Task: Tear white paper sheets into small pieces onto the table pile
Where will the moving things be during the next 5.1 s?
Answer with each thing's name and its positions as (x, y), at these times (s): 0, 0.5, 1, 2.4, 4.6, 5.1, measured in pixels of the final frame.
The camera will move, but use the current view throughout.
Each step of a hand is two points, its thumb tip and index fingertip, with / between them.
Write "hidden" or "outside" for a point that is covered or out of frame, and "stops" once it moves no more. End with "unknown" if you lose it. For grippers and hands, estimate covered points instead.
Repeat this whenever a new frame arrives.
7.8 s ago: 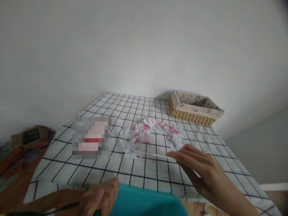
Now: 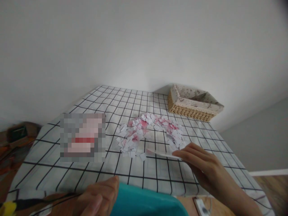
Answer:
white scraper card: (166, 155) (169, 149) (172, 163) (174, 174) (146, 140) (143, 148)
teal plastic bin: hidden outside outside outside hidden (142, 207)
right hand: (186, 159)/(172, 158) (187, 156)/(174, 153) (199, 173)/(184, 170) (204, 190)/(185, 181) (165, 147)/(153, 141) (166, 150)/(151, 151)

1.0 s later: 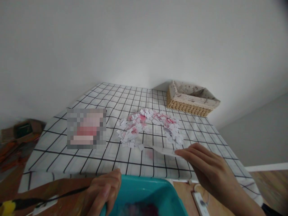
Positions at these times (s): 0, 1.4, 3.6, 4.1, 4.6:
white scraper card: (167, 152) (169, 162) (144, 131) (141, 139) (152, 136)
teal plastic bin: (144, 198) (144, 202) hidden (138, 184) (135, 197)
right hand: (191, 160)/(177, 157) (195, 175)/(178, 167) (161, 137)/(150, 132) (162, 140)/(148, 141) (168, 139)/(155, 137)

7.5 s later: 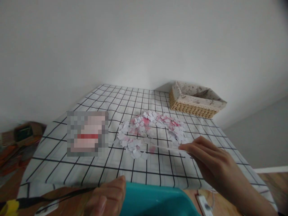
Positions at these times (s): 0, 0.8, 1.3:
white scraper card: (169, 149) (167, 150) (172, 175)
teal plastic bin: hidden (155, 209) (155, 215)
right hand: (193, 152)/(179, 150) (188, 155)/(175, 154) (205, 184)/(183, 183)

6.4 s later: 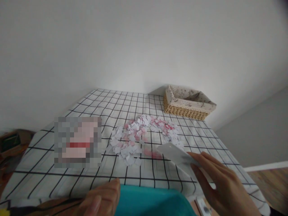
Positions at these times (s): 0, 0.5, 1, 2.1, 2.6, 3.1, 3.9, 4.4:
white scraper card: (178, 157) (168, 149) (173, 159) (184, 178) (162, 160) (166, 169) (167, 188) (175, 188)
right hand: (195, 166)/(186, 158) (186, 160)/(174, 154) (191, 169)/(179, 162) (202, 190)/(188, 183) (185, 168)/(169, 165) (197, 178)/(179, 174) (193, 202)/(177, 191) (206, 205)/(186, 191)

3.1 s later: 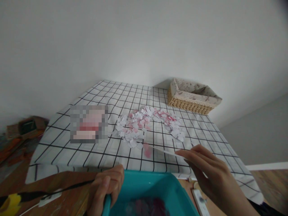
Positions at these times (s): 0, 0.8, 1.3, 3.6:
white scraper card: (166, 152) (165, 167) (172, 168) (160, 156)
teal plastic bin: (149, 196) (149, 196) (150, 197) (146, 187)
left hand: (107, 174)/(110, 209) (106, 177)/(110, 211) (108, 173)/(111, 208) (100, 171)/(105, 207)
right hand: (193, 161)/(177, 157) (188, 179)/(174, 170) (198, 182)/(182, 170) (185, 159)/(170, 158)

